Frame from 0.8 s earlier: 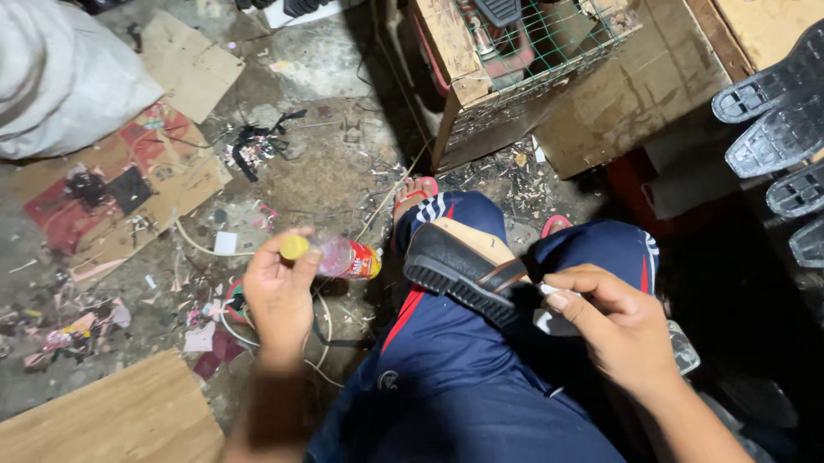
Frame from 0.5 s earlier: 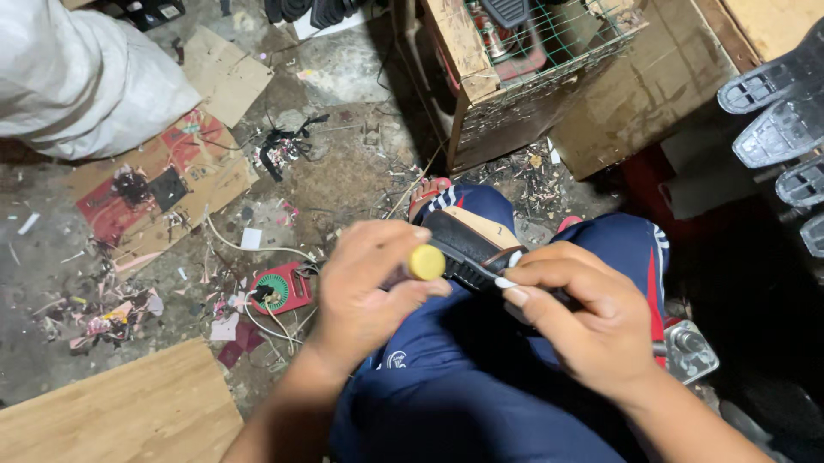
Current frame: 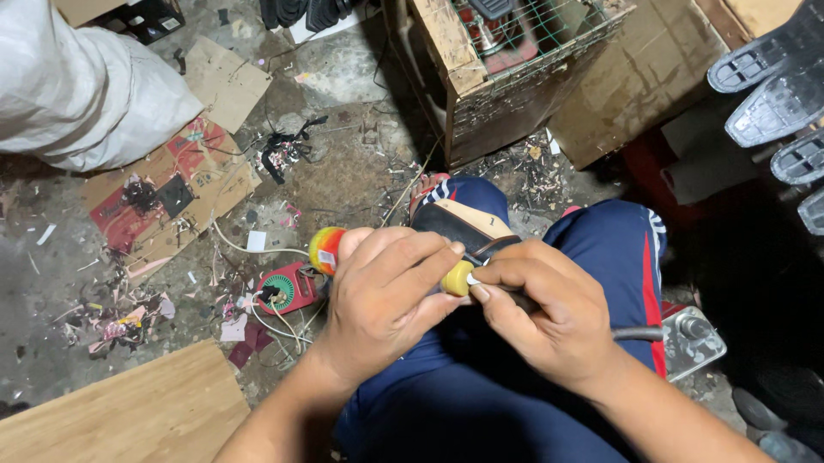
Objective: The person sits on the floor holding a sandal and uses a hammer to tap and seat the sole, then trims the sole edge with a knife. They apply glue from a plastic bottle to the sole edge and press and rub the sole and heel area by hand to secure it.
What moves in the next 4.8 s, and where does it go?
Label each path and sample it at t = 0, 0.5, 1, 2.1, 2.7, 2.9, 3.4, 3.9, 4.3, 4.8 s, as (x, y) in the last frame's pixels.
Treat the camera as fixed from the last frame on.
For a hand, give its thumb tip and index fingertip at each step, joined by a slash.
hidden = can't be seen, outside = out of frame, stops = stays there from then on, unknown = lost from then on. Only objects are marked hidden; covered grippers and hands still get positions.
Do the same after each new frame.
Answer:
plastic glue bottle with red label and yellow cap: (337, 252) (308, 260) (309, 265) (367, 276) (371, 264) stops
black sandal with brown strap: (466, 235) (466, 235) (466, 235) (466, 235) (466, 235) (475, 243) (492, 275) (508, 286) stops
small white cloth scrap: (472, 279) (474, 307) (470, 307) (670, 325) (592, 307) (587, 303) (588, 291) (551, 250) (555, 282) (560, 324)
left hand: (461, 305)/(457, 252) (436, 286)/(447, 250) (438, 287)/(446, 254) (382, 268)/(375, 254) (414, 261)/(424, 219) (465, 268)/(451, 190) (513, 349)/(512, 208) (519, 351)/(527, 218) stops
right hand: (484, 290)/(484, 280) (468, 291)/(460, 278) (462, 291)/(457, 281) (660, 281)/(659, 279) (594, 280)/(595, 273) (593, 273)/(591, 270) (593, 258)/(589, 246) (546, 309)/(552, 280) (542, 319)/(543, 288) (565, 292)/(566, 268)

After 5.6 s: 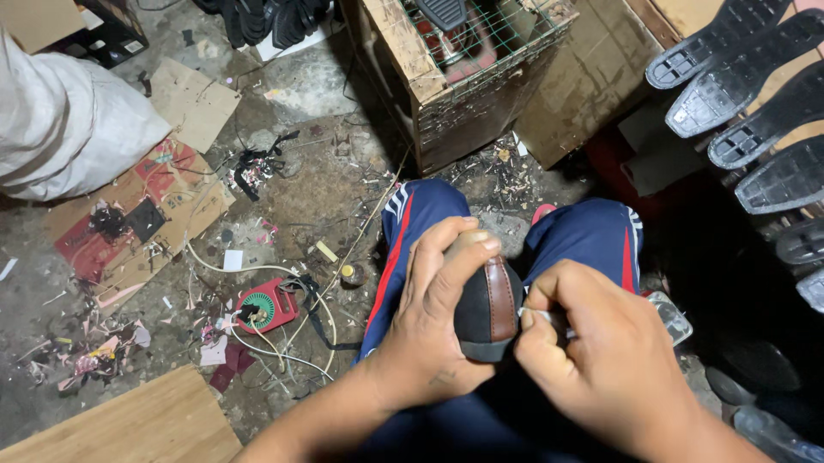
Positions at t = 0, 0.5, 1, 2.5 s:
black sandal with brown strap: (487, 302) (481, 297) (448, 287) (443, 266)
small white cloth scrap: (533, 315) (527, 281) (497, 265) (457, 300)
left hand: (509, 332)/(486, 240) (504, 343)/(478, 233) (475, 340)/(452, 230) (453, 341)/(469, 216)
right hand: (533, 322)/(543, 316) (528, 305)/(537, 296) (487, 334)/(484, 305) (466, 322)/(464, 302)

